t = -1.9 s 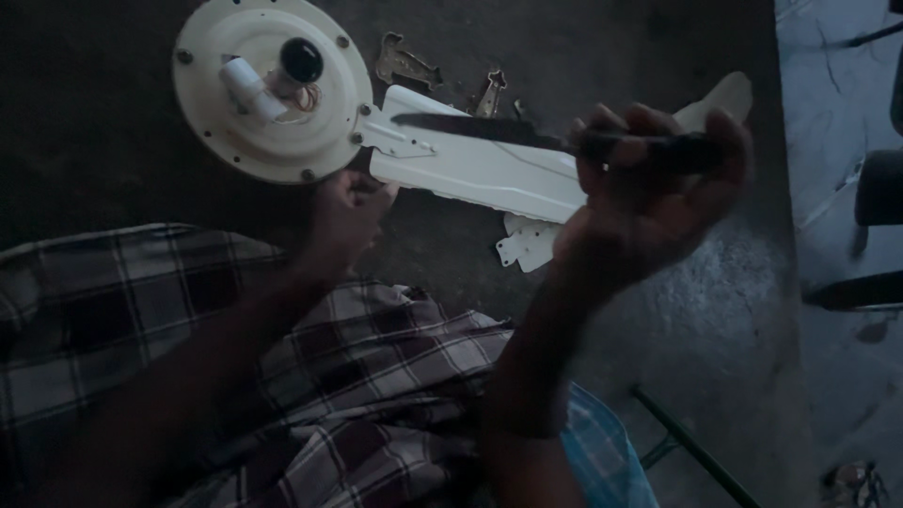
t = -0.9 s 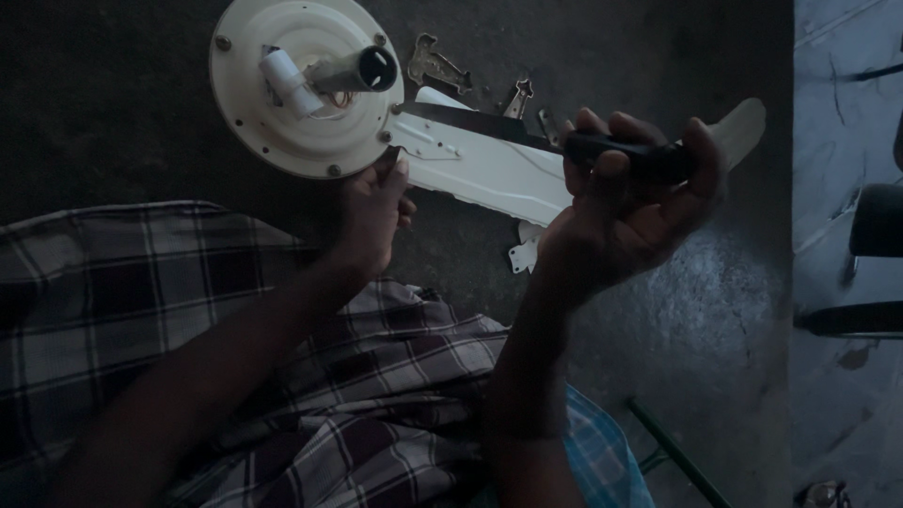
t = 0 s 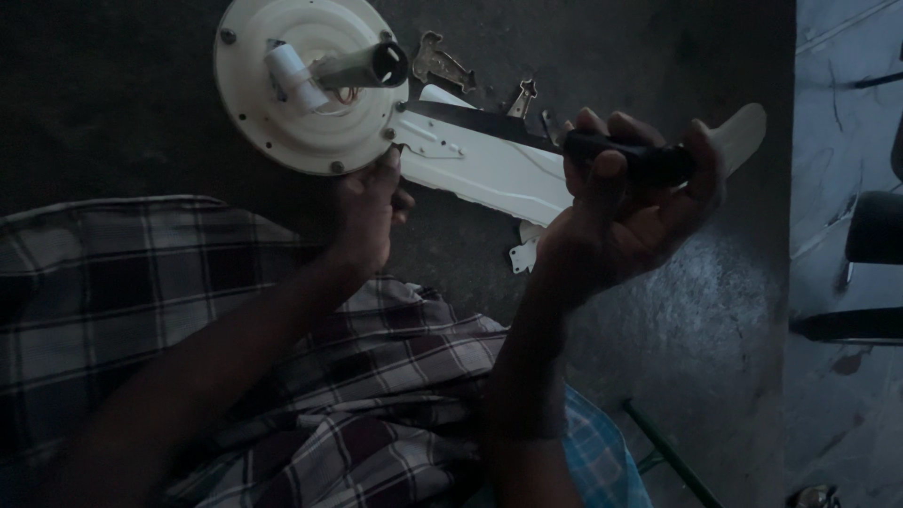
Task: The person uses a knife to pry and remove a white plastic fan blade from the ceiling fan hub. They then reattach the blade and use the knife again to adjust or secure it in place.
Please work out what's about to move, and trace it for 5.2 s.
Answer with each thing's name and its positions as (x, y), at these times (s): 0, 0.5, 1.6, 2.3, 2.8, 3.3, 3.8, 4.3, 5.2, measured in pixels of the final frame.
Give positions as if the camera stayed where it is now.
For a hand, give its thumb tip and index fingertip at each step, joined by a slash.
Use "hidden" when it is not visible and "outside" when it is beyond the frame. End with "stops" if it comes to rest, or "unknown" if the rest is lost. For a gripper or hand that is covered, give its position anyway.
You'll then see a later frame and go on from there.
black-handled knife: (550, 141) (549, 142) (587, 172) (447, 242) (428, 230) stops
white fan blade: (515, 172) (516, 169) (515, 169) (524, 183) (524, 183) (533, 186) (537, 179) stops
round ceiling fan hub with rod: (310, 79) (310, 76) (313, 76) (322, 75) (322, 75) (324, 78) (333, 80) stops
left hand: (393, 156)/(401, 164) (387, 154)/(398, 167) (381, 150)/(397, 160) (326, 215)/(324, 216) (306, 167)/(287, 152) (391, 187)/(375, 148) (370, 160)/(378, 148) (375, 162)/(369, 164) (373, 167)/(384, 150)
right hand: (606, 165)/(702, 141) (602, 158)/(686, 141) (627, 177)/(709, 141) (392, 238)/(367, 226) (401, 180)/(410, 173) (414, 117)/(421, 106) (415, 117)/(423, 108) (416, 124)/(417, 112) (431, 118)/(436, 91)

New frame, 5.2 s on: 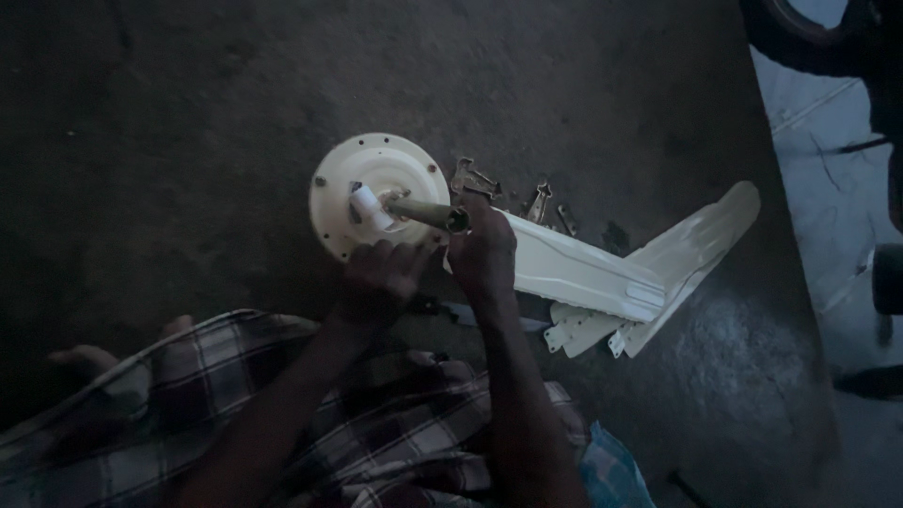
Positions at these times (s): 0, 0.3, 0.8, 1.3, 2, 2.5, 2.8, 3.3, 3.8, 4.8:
white fan blade: (553, 265) (551, 267) (547, 267) (545, 265) (545, 266) (552, 265) (555, 274) (556, 278) (554, 285) (547, 283)
round ceiling fan hub with rod: (380, 202) (379, 203) (378, 201) (378, 202) (375, 205) (364, 201) (368, 197) (360, 194) (359, 192) (351, 190)
left hand: (413, 264)/(421, 251) (412, 265)/(421, 247) (413, 265)/(417, 254) (414, 264)/(419, 252) (412, 268)/(417, 252) (428, 253)/(442, 227) (425, 250)/(436, 221) (434, 236)/(432, 230) (432, 230)/(434, 222) (427, 216)/(432, 199)
right hand: (457, 222)/(461, 202) (453, 229)/(454, 218) (454, 224)/(449, 210) (453, 225)/(447, 209) (458, 232)/(455, 205) (448, 273)/(465, 193) (446, 278)/(467, 194) (436, 280)/(467, 194) (442, 283)/(461, 195) (441, 288)/(463, 196)

